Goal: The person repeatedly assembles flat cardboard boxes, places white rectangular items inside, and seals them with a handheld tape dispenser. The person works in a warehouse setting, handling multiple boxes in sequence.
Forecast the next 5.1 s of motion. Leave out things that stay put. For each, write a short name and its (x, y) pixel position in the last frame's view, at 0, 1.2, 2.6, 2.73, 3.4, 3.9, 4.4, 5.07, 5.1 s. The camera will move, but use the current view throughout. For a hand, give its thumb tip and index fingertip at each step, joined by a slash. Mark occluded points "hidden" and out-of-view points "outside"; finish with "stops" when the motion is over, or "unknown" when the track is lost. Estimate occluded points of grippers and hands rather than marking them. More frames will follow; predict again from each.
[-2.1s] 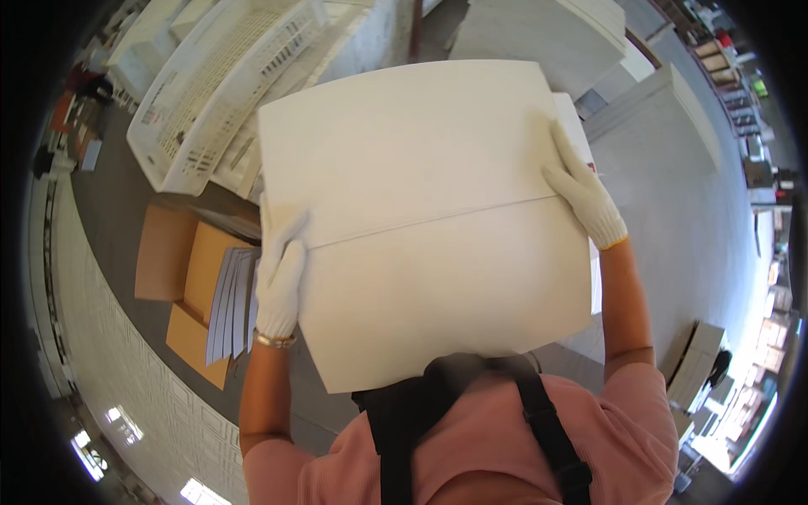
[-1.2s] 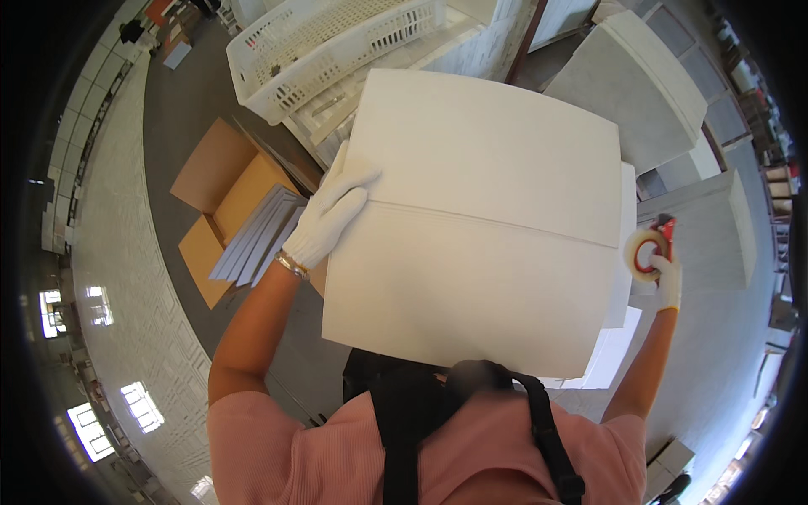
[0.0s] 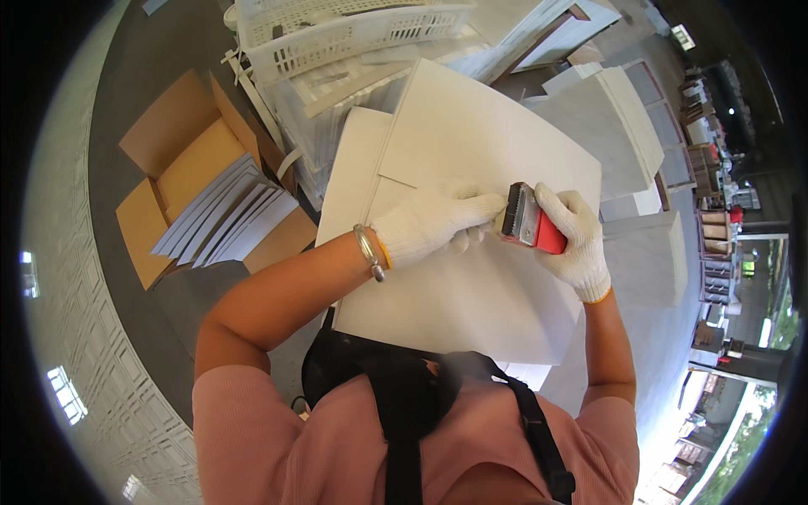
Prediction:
white cardboard box: (467, 208) (458, 224) (495, 223) (484, 233) (478, 244) (548, 260) (525, 262) (500, 246) (485, 242)
red tape dispenser: (530, 221) (493, 218) (459, 229) (544, 263) (596, 288) (567, 272) (594, 281) (560, 295) (560, 295)
left hand: (506, 203)/(497, 224) (371, 202)/(363, 199) (560, 148)/(537, 162) (557, 151)/(532, 158) (546, 140)/(524, 145) (577, 208)/(605, 205) (571, 281)/(561, 267) (522, 232)/(538, 196) (494, 237)/(516, 197)
right hand: (544, 241)/(533, 190) (525, 238)/(481, 193) (497, 244)/(480, 225) (570, 273)/(560, 253) (606, 301)/(599, 278) (581, 287)/(569, 274) (575, 285)/(572, 273) (567, 253)/(587, 226) (567, 244)/(590, 211)

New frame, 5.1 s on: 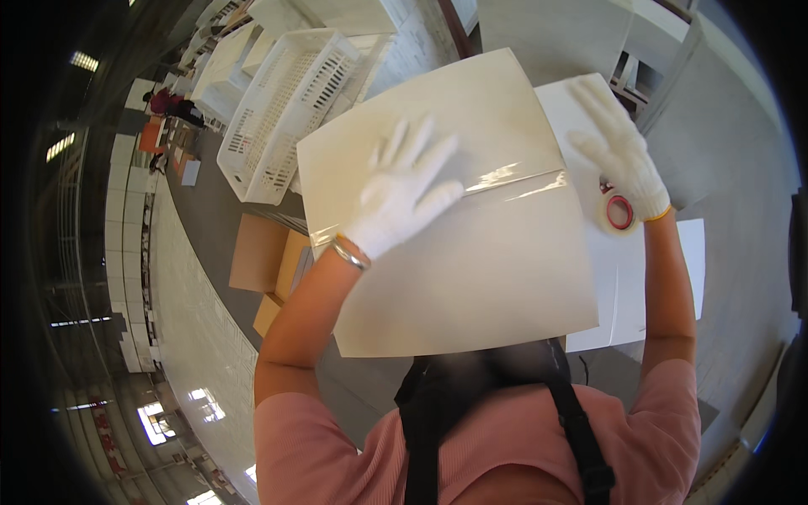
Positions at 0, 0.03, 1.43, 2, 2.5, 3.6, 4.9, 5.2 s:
white cardboard box: (448, 215) (441, 217) (395, 219) (447, 204) (406, 227) (448, 205) (249, 288) (260, 292)
left hand: (453, 188)/(450, 136) (441, 208)/(436, 155) (346, 233)/(312, 201) (346, 259)/(340, 258) (308, 358)/(318, 348) (353, 283)/(366, 282) (329, 346)/(333, 340) (331, 335)/(335, 332)
right hand: (580, 156)/(580, 107) (553, 151)/(545, 92) (529, 173)/(511, 145) (605, 148)/(601, 112) (418, 71)/(421, 52) (584, 113)/(593, 121) (199, 236)/(197, 226) (226, 231)/(211, 227)

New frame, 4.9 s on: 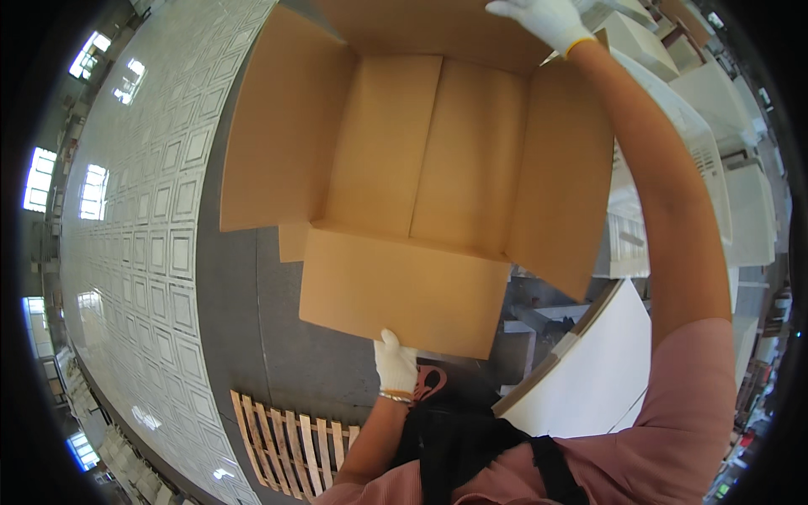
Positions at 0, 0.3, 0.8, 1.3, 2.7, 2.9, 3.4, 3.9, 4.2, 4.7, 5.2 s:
white cardboard box: (423, 158) (407, 167) (417, 169) (419, 172) (478, 178) stops
red tape dispenser: hidden hidden hidden hidden (626, 462) (619, 457) (621, 457) (638, 457) (639, 450) (642, 457) (646, 465)
white cardboard box: (593, 372) (593, 372) (593, 372) (593, 372) (626, 423) (618, 415) (625, 421) (644, 417) (621, 394) (643, 497) (662, 457)
left hand: (386, 326)/(385, 311) (406, 323)/(399, 310) (444, 312)/(450, 303) (370, 229)/(366, 216) (548, 360)/(538, 326) (553, 352)/(541, 319) (567, 358)/(558, 332) (608, 439)/(591, 390) (488, 455)/(480, 399) (498, 447)/(500, 420) outside/(657, 488)
right hand: (486, 11)/(496, 3) (482, 54)/(478, 21) (547, 136)/(546, 97) (541, 157)/(544, 118) (620, 457)/(631, 449) (611, 460)/(618, 452) (620, 457)/(624, 455) (635, 457)/(632, 455) (635, 447)/(647, 444) (663, 449)/(670, 444) (728, 420)/(743, 402)

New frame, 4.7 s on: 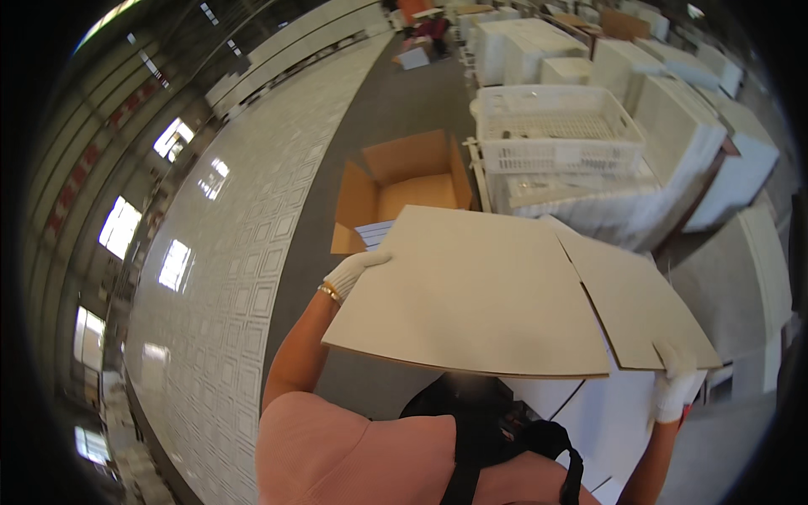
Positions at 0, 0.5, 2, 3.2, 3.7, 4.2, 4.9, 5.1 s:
white cardboard box: (518, 290) (550, 281) (583, 292) (618, 299) (609, 295) (605, 286) (573, 275) (581, 290)
left hand: (386, 255)/(400, 260) (453, 245)/(465, 225) (456, 241)/(481, 225) (616, 321)/(645, 294) (570, 356)/(597, 347) (552, 231)/(561, 228) (521, 278)/(514, 213) (525, 276)/(541, 229)
right hand: (661, 359)/(661, 344) (731, 271)/(728, 235) (727, 318)/(726, 320) (602, 357)/(596, 360) (627, 504)/(626, 459) (637, 372)/(647, 335) (656, 294)/(663, 281) (651, 332)/(660, 311)

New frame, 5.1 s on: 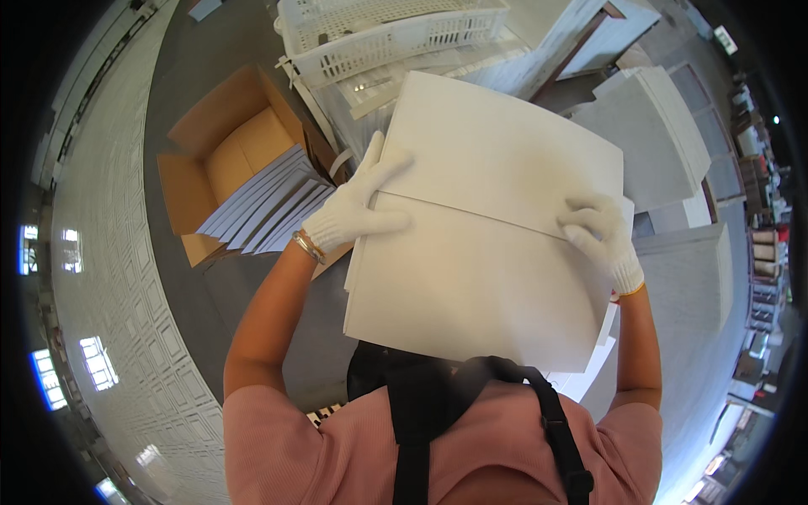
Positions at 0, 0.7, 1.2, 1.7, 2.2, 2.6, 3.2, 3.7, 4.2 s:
red tape dispenser: (614, 283) (603, 279) (598, 277) (660, 243) (555, 233) (557, 235) (546, 231) (499, 220) (504, 229)
white cardboard box: (480, 221) (516, 240) (489, 237) (498, 234) (490, 237) (480, 239) (480, 239) (457, 225) (466, 225)
left hand: (402, 220)/(399, 152) (409, 194)/(422, 173) (377, 184)/(383, 164) (393, 188)/(404, 167) (420, 193)/(421, 171) (541, 231)/(529, 231) (480, 200)/(476, 213) (372, 185)/(389, 194) (396, 200)/(396, 219)
right hand: (570, 234)/(572, 207) (606, 241)/(620, 212) (600, 282)/(615, 264) (659, 253)/(665, 220) (558, 252)/(552, 195) (558, 252)/(552, 193) (556, 261)/(540, 207) (527, 243)/(480, 199) (534, 253)/(484, 205)

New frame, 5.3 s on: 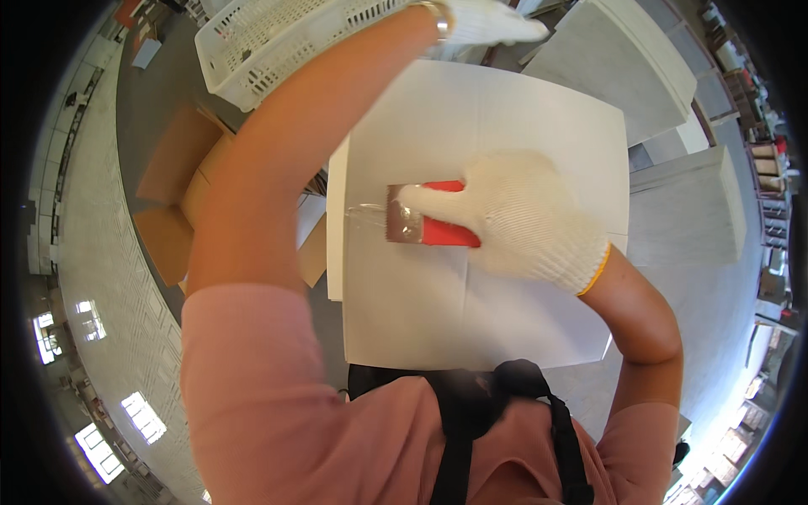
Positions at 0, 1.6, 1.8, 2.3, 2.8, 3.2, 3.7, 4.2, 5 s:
red tape dispenser: (432, 213) (618, 246) (616, 245) (670, 249) (592, 238) (599, 240) (599, 240) hidden hidden
white cardboard box: (480, 221) (523, 227) (562, 233) (578, 250) (504, 219) (512, 234) (444, 217) (541, 198) (523, 265)
left hand: (522, 34)/(509, 37) (556, 86)/(534, 92) (574, 117)/(602, 93) (620, 260)/(617, 250) (611, 260)/(585, 239) (548, 223)/(562, 173) (280, 164)/(317, 170) (184, 113)/(259, 69) (326, 2)/(351, 28)
right hand: (472, 231)/(416, 201) (629, 260)/(616, 235) (626, 261)/(612, 233) (644, 260)/(638, 249) (602, 254)/(597, 215) (589, 213)/(606, 163) (573, 192)/(569, 176) (713, 223)/(706, 207) (664, 193)/(642, 210)

